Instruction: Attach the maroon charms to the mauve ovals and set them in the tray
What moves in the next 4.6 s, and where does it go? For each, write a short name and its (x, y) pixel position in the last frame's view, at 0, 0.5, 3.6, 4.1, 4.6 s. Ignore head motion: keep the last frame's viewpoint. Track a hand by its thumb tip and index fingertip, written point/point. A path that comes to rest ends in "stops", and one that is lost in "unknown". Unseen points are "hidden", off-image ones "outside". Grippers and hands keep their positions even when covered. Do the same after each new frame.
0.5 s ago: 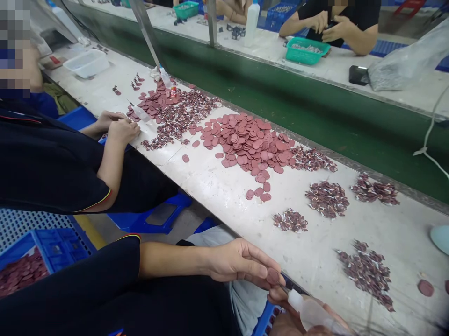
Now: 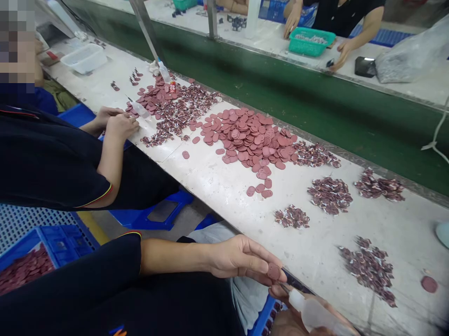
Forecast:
mauve oval: (274, 271) (271, 267) (272, 266) outside outside
maroon charm: hidden hidden (276, 263) outside outside
left hand: (269, 269)/(282, 271) (267, 264)/(279, 264) (269, 266)/(264, 264) (265, 239)/(264, 233) (254, 198)/(251, 192)

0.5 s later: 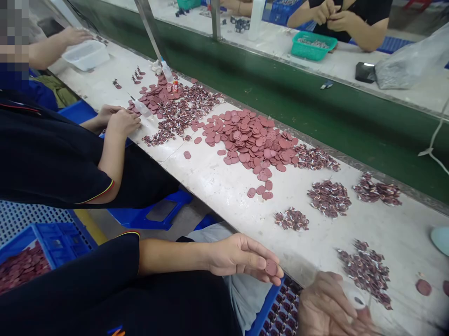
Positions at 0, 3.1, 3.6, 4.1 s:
mauve oval: (271, 268) (272, 268) outside outside
maroon charm: hidden (276, 264) outside outside
left hand: (267, 266)/(279, 265) (269, 268)/(264, 266) (265, 241)/(264, 234) (254, 200)/(252, 194)

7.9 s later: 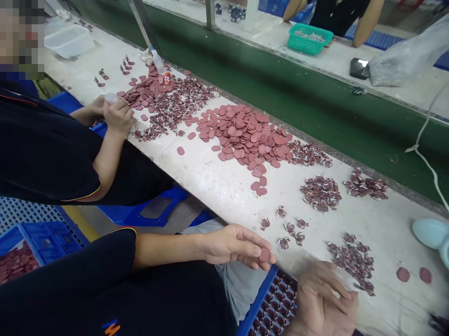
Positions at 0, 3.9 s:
mauve oval: (265, 254) outside
left hand: (263, 255)/(272, 251) (265, 197)/(264, 193)
right hand: (347, 287)/(331, 286) outside

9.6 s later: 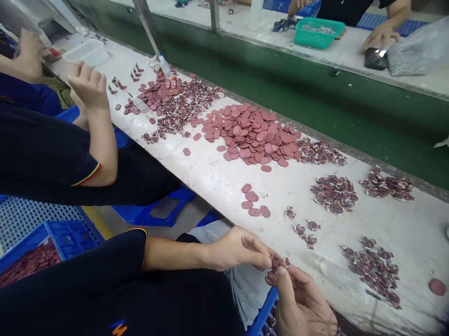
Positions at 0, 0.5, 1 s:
maroon charm on mauve oval: (279, 265) outside outside
left hand: (275, 269)/(272, 265) (271, 216)/(270, 214) (280, 229)/(274, 219)

